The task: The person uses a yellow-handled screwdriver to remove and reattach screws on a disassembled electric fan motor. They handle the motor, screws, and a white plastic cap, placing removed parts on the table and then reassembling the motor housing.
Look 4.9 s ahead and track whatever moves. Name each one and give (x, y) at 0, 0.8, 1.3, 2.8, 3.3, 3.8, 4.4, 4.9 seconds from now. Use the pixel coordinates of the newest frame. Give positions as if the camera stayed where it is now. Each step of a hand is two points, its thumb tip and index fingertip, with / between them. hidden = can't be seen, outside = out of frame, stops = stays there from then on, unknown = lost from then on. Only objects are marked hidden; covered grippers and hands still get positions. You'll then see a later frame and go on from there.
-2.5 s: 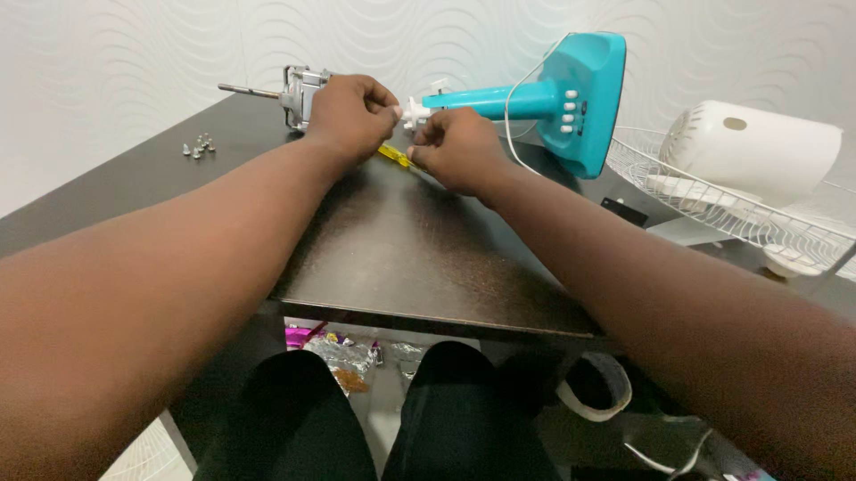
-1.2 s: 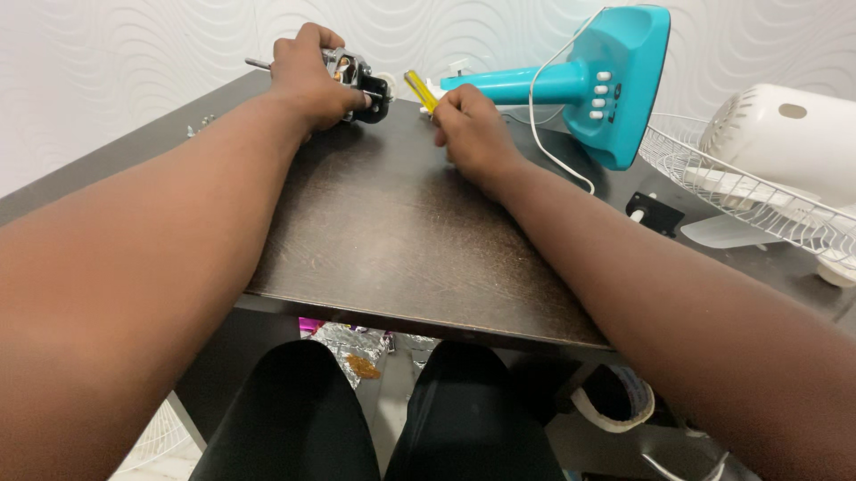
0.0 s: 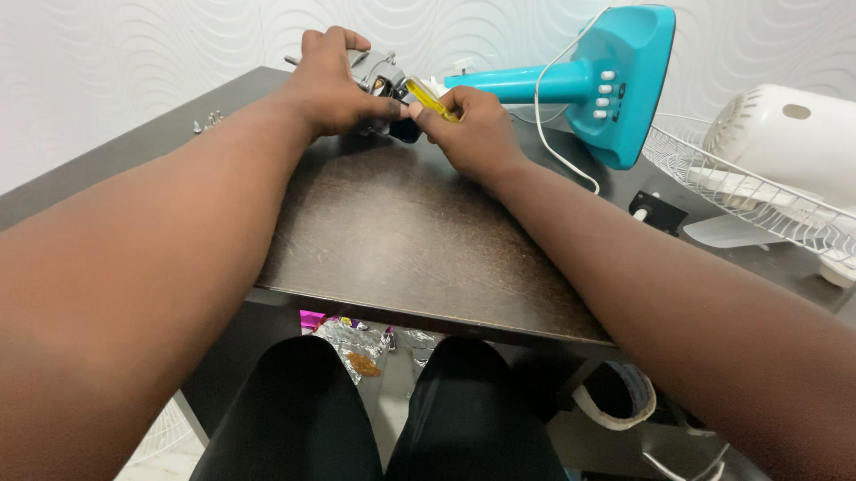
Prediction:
yellow-handled screwdriver: (439, 110) (439, 109) (439, 109) (463, 74) (462, 85) (460, 87) stops
left hand: (400, 117)/(354, 45) (393, 90)/(345, 45) (394, 99)/(348, 24) (398, 121)/(355, 75) stops
right hand: (412, 112)/(438, 128) (415, 121)/(441, 106) (415, 120)/(442, 117) (443, 71)/(460, 72) (447, 75)/(461, 84) (432, 79)/(458, 81) (429, 72)/(464, 98) (436, 88)/(460, 92)

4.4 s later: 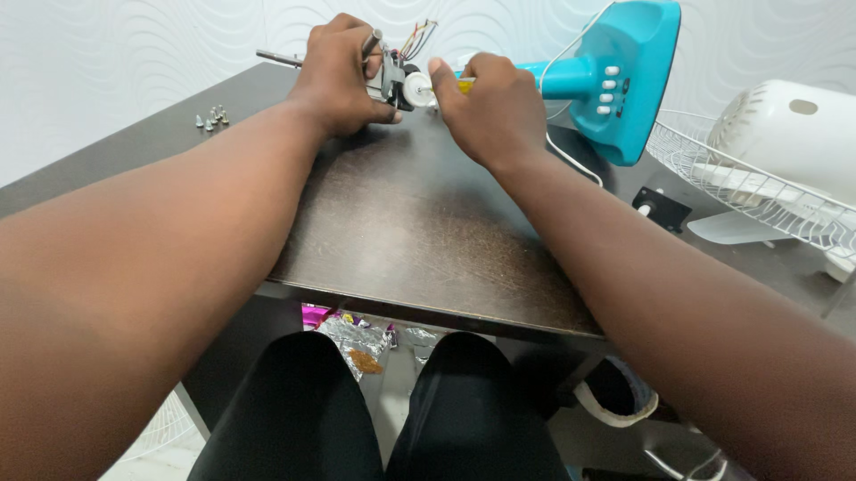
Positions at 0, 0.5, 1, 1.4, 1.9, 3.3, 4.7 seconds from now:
right hand: (434, 67)/(469, 94) (440, 83)/(465, 88) (440, 82)/(451, 71) (459, 78)/(459, 57) (448, 66)/(463, 70) (439, 87)/(459, 81) (449, 77)/(463, 79)

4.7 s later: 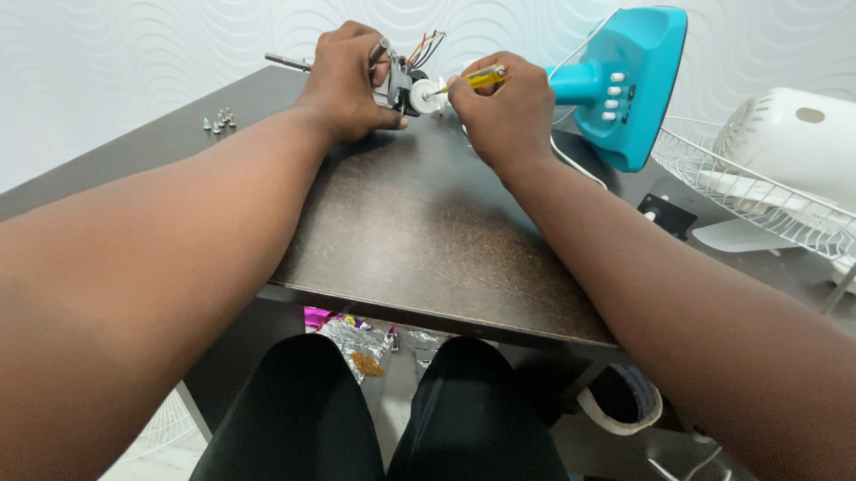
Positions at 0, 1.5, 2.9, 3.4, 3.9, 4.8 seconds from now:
yellow-handled screwdriver: (473, 80) (461, 95) (462, 96) (463, 96) (461, 101) (473, 99)
metal fan motor: (387, 83) (389, 83) (402, 93) (403, 93) (402, 92) (394, 86)
left hand: (400, 126)/(370, 84) (403, 126)/(371, 84) (414, 133)/(384, 92) (415, 133)/(384, 92) (417, 133)/(385, 92) (413, 127)/(375, 85)
right hand: (454, 80)/(467, 83) (444, 101)/(445, 85) (441, 114)/(452, 100) (441, 117)/(453, 104) (452, 117)/(449, 109) (446, 107)/(460, 104)

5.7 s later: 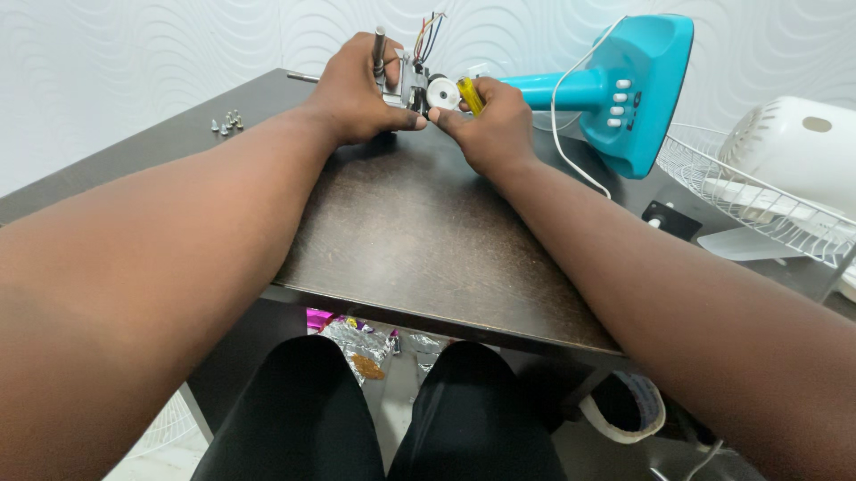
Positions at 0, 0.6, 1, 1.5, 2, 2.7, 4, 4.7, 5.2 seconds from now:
yellow-handled screwdriver: (472, 99) (478, 96) (467, 102) (463, 109) (464, 111) (446, 117) (614, 172) (693, 216) (706, 224)
round white plastic cap: (443, 95) (446, 89) (435, 97) (431, 105) (431, 106) (411, 112) (567, 174) (645, 212) (648, 217)
left hand: (421, 125)/(388, 81) (414, 88)/(373, 26) (408, 84)/(367, 27) (408, 79)/(363, 28) (403, 80)/(362, 34) (377, 73)/(365, 86) (551, 164)/(553, 167) (630, 197)/(631, 202) (638, 205)/(633, 207)
right hand: (431, 113)/(456, 104) (435, 105)/(463, 112) (426, 114)/(451, 113) (421, 122)/(451, 123) (419, 124)/(453, 127) (403, 134)/(441, 134) (561, 194)/(597, 196) (642, 234)/(677, 233) (656, 242)/(685, 233)

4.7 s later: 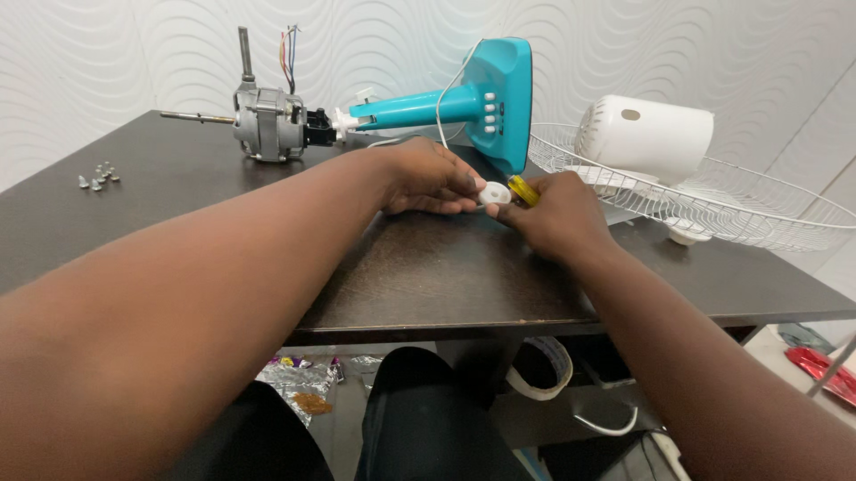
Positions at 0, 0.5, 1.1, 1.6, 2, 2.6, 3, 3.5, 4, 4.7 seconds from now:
yellow-handled screwdriver: (526, 192) (536, 198) (539, 193) (501, 166) (424, 153) (318, 150) (237, 164) (197, 164) (177, 166) (109, 175)
left hand: (475, 185)/(479, 189) (484, 190)/(483, 193) (488, 193)/(488, 192) (461, 180)/(463, 182) (389, 177)/(391, 177) (292, 171)/(298, 173) (198, 192)/(193, 193) (92, 188)/(77, 182) (69, 183)/(46, 176) (52, 188)/(28, 178)
right hand: (490, 214)/(520, 209) (503, 218)/(525, 207) (521, 204)/(529, 193) (462, 183)/(470, 183) (390, 180)/(400, 174) (295, 180)/(295, 171) (220, 201)/(229, 188) (173, 199)/(198, 188) (152, 199)/(174, 188) (80, 198)/(103, 183)

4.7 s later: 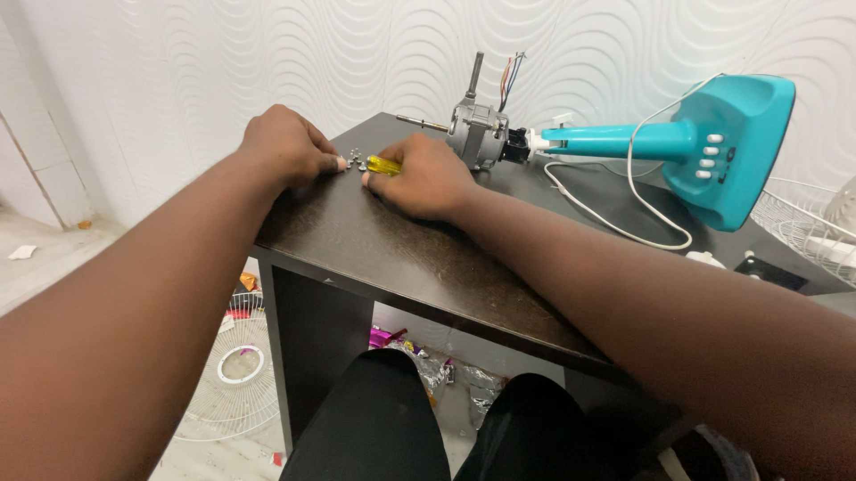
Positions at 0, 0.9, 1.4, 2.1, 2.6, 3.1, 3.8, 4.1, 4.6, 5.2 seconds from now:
yellow-handled screwdriver: (387, 167) (387, 152) (378, 142) (377, 143) (432, 158) (520, 161) (523, 157) (523, 158) (522, 156) (541, 143)
left hand: (344, 169)/(331, 159) (348, 167)/(335, 160) (352, 168)/(335, 160) (351, 167)/(338, 158) (330, 131)/(321, 139) (459, 134)/(439, 146) (484, 114)/(452, 115) (494, 135)/(447, 115) (477, 123)/(457, 126) (467, 113)/(452, 112)
right hand: (368, 181)/(378, 172) (373, 172)/(379, 170) (378, 168)/(359, 154) (374, 168)/(360, 160) (426, 187)/(425, 184) (504, 170)/(513, 166) (506, 169)/(529, 144) (504, 171)/(524, 147) (500, 171)/(516, 144) (549, 104)/(531, 136)

